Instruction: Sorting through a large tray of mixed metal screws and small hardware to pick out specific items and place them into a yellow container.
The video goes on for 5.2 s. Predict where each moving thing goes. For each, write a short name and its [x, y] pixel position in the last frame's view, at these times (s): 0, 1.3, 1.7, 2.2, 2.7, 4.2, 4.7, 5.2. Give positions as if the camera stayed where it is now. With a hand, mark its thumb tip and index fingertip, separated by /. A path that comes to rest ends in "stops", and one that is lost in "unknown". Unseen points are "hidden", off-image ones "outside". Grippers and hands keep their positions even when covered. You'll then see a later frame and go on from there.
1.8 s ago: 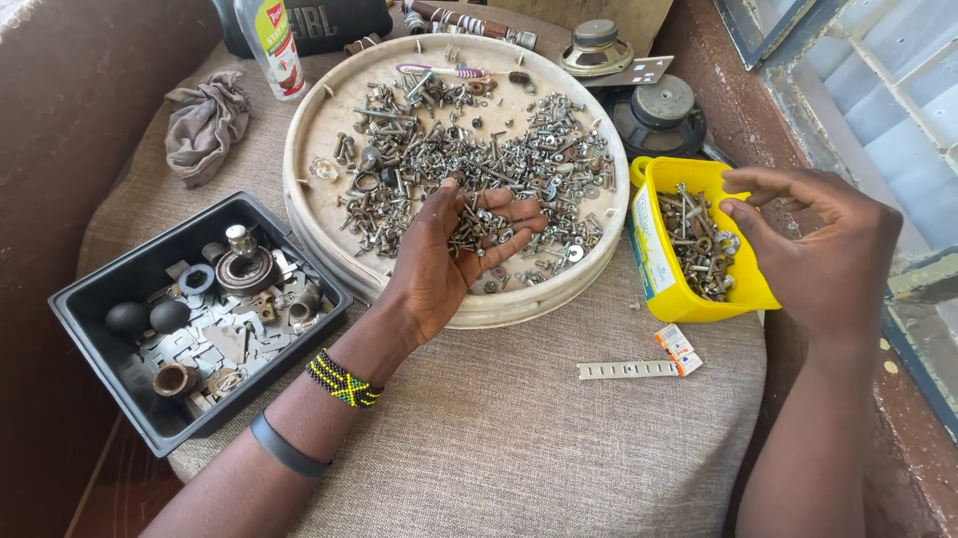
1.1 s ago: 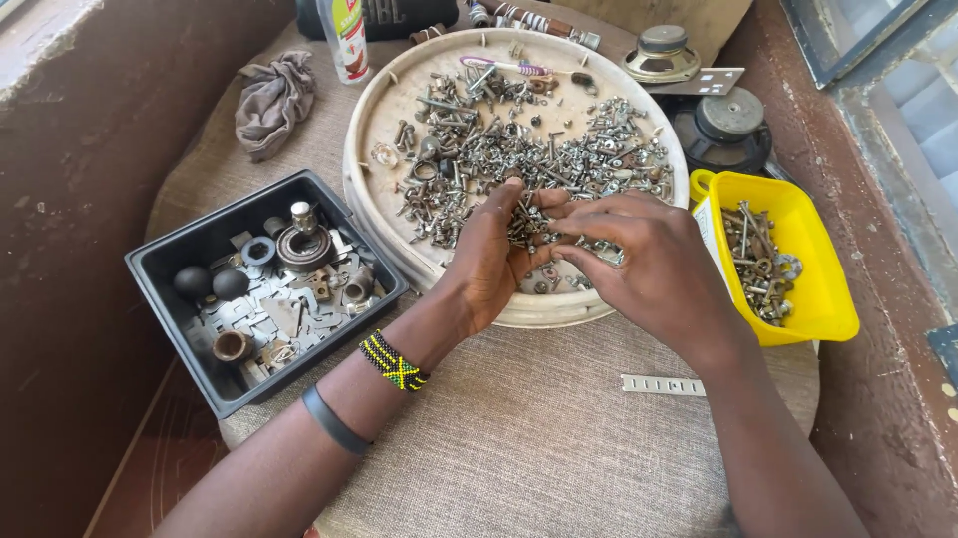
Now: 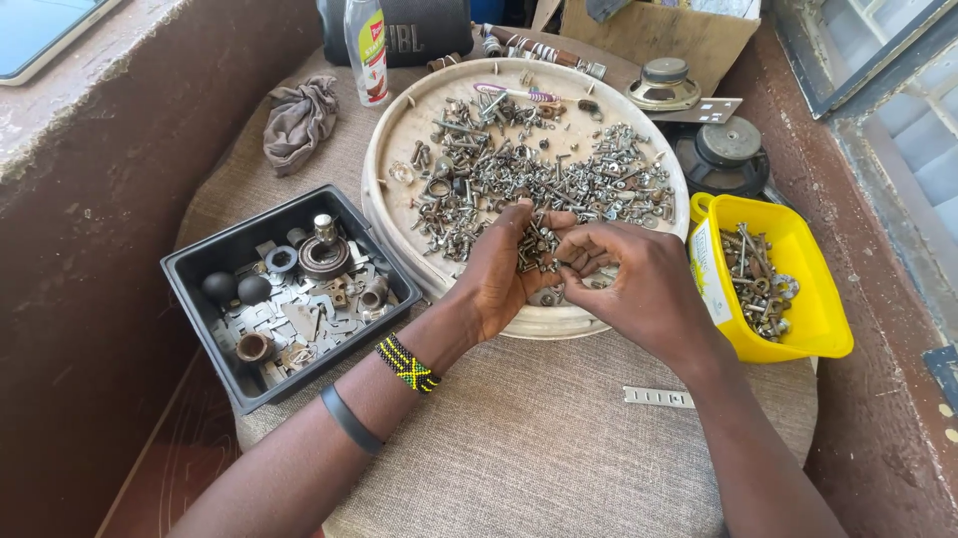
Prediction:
left hand: [527, 203]/[571, 218] [528, 204]/[571, 223] [528, 204]/[566, 219] [528, 208]/[567, 220] [555, 230]/[576, 226] [532, 224]/[568, 214] stops
right hand: [566, 269]/[563, 255] [725, 246]/[731, 228] [568, 281]/[563, 247] [578, 266]/[567, 249] [729, 224]/[732, 218] [546, 275]/[542, 214] [553, 255]/[545, 235] [573, 237]/[570, 226]

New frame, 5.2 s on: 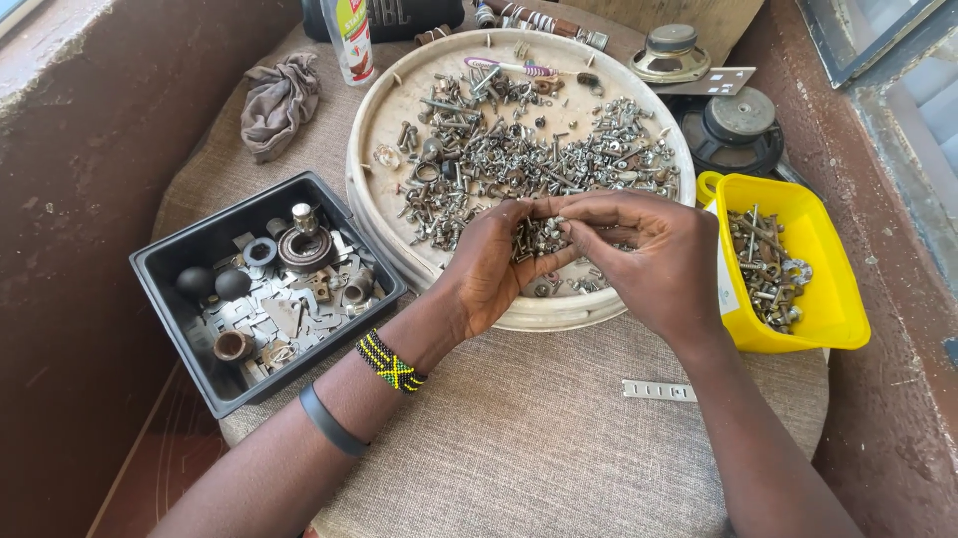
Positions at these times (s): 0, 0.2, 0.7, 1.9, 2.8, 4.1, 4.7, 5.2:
small silver screw: [561, 223] [563, 218] [815, 212] hidden hidden hidden hidden hidden
left hand: [528, 202]/[554, 205] [527, 203]/[561, 205] [537, 205]/[584, 209] [532, 200]/[554, 203] [532, 197]/[586, 204] [531, 195]/[578, 199] [524, 199]/[572, 194] [522, 205]/[561, 195]
right hand: [568, 224]/[564, 212] [577, 217]/[573, 202] [829, 215]/[839, 204] [552, 232]/[546, 219] [829, 229]/[810, 174] [764, 202]/[769, 191] [563, 268]/[569, 209] [529, 251]/[524, 231]

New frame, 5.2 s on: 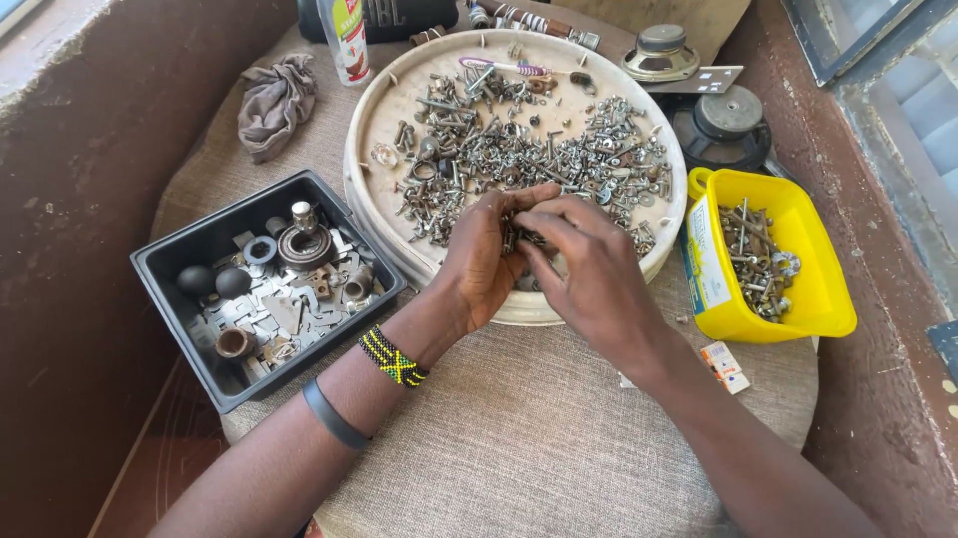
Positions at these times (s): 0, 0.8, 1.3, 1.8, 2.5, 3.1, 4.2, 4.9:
handful of small screws: [513, 233] [519, 234] [530, 233] [533, 232] [532, 232] [511, 234] [517, 223] [538, 230]
small pale-headed screw: hidden hidden [552, 211] [738, 194] hidden hidden hidden hidden
left hand: [512, 198]/[551, 189] [521, 197]/[554, 192] [523, 202]/[550, 198] [521, 194]/[571, 192] [519, 196]/[568, 192] [507, 197]/[550, 186] [515, 185]/[559, 178] [520, 182]/[572, 181]
right hand: [520, 243]/[515, 223] [539, 227]/[528, 208] [552, 216]/[563, 197] [754, 193]/[756, 175] [782, 231]/[782, 201] [518, 241]/[506, 224] [580, 204]/[578, 195] [754, 221]/[744, 200]

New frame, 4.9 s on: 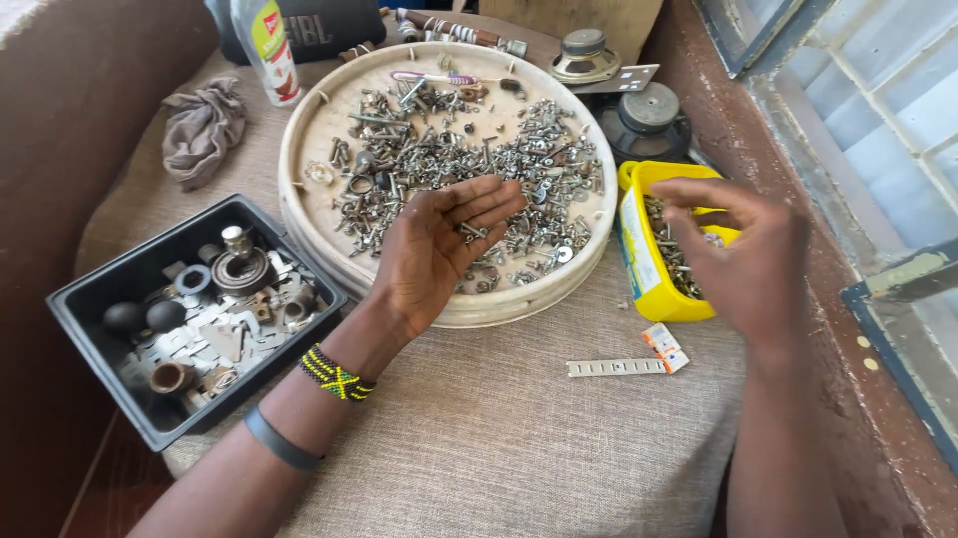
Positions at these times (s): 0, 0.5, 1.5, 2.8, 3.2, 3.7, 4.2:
left hand: [446, 188]/[499, 183] [443, 197]/[493, 181] [473, 197]/[521, 224] [448, 195]/[495, 207] [452, 200]/[504, 227] [475, 216]/[509, 229] [439, 184]/[492, 176]
right hand: [668, 207]/[657, 188] [470, 249]/[466, 237] [518, 212]/[477, 213] [740, 192]/[736, 152] [496, 228]/[487, 180] [492, 206]/[479, 201] [703, 203]/[710, 167]

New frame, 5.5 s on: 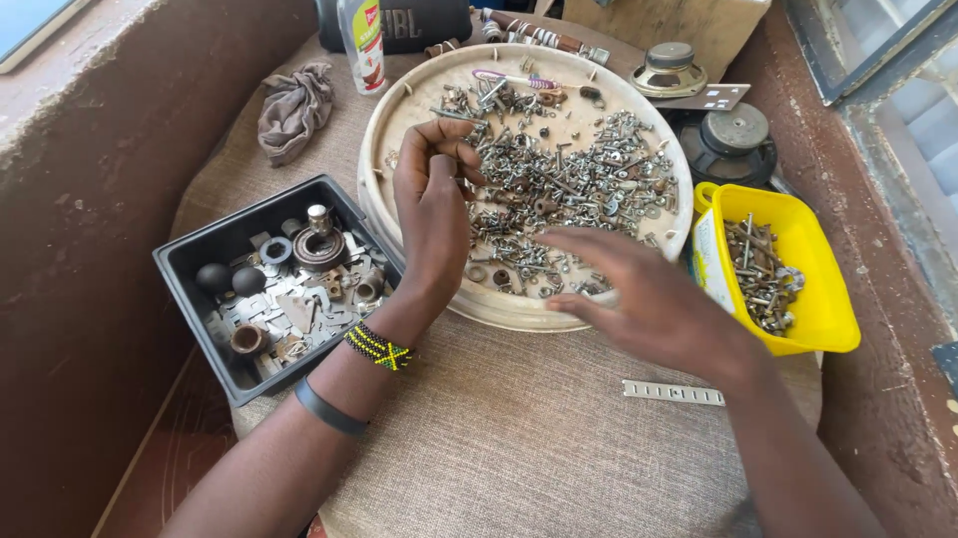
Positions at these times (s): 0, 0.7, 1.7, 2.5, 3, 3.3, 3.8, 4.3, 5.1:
short hex bolt: hidden hidden hidden [567, 184] [604, 159] [772, 191] hidden hidden hidden
left hand: [448, 157]/[470, 134] [426, 155]/[453, 137] [416, 153]/[443, 133] [514, 236]/[519, 219] [518, 193]/[537, 179] [530, 195]/[542, 184] [557, 208]/[562, 187] [587, 205]/[590, 163] [289, 231]/[303, 225]
right hand: [549, 311]/[536, 235] [566, 245]/[547, 237] [520, 247]/[509, 223] [561, 191]/[559, 179] [621, 168]/[604, 151] [795, 180]/[802, 180] [573, 235]/[580, 175] [592, 221]/[589, 201] [561, 251]/[554, 240]

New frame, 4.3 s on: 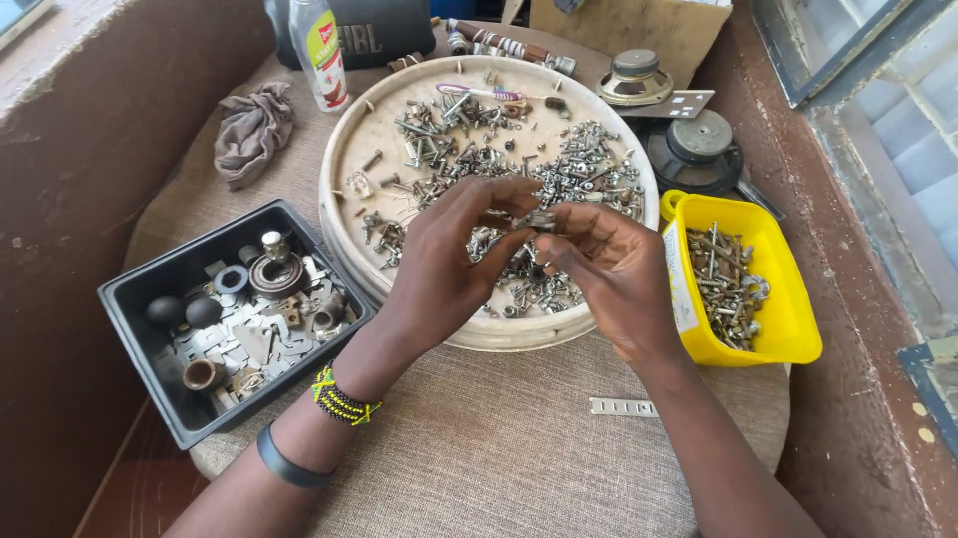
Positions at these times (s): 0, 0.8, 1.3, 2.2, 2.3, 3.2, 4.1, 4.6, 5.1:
dark flat metal fitting: [536, 220] hidden hidden hidden hidden [224, 281] stops
dark round knob: [497, 249] [497, 249] [516, 243] [554, 232] [563, 227] [175, 340] stops
thick silver bolt: hidden hidden hidden hidden hidden hidden [545, 214] [541, 224] [615, 221]
left hand: [532, 230]/[530, 189] [222, 271]/[239, 263] [457, 248]/[484, 250] [501, 241]/[504, 232] [505, 242]/[508, 231] [501, 245]/[507, 252] [538, 236]/[540, 207] [538, 238]/[543, 215] [540, 231]/[549, 225]
right hand: [542, 242]/[540, 222] [510, 275]/[504, 264] [523, 262]/[519, 236] [558, 246]/[548, 212] [570, 243]/[556, 205] [371, 295]/[355, 279] [551, 231]/[548, 194] [557, 231]/[552, 201] [612, 243]/[617, 205]

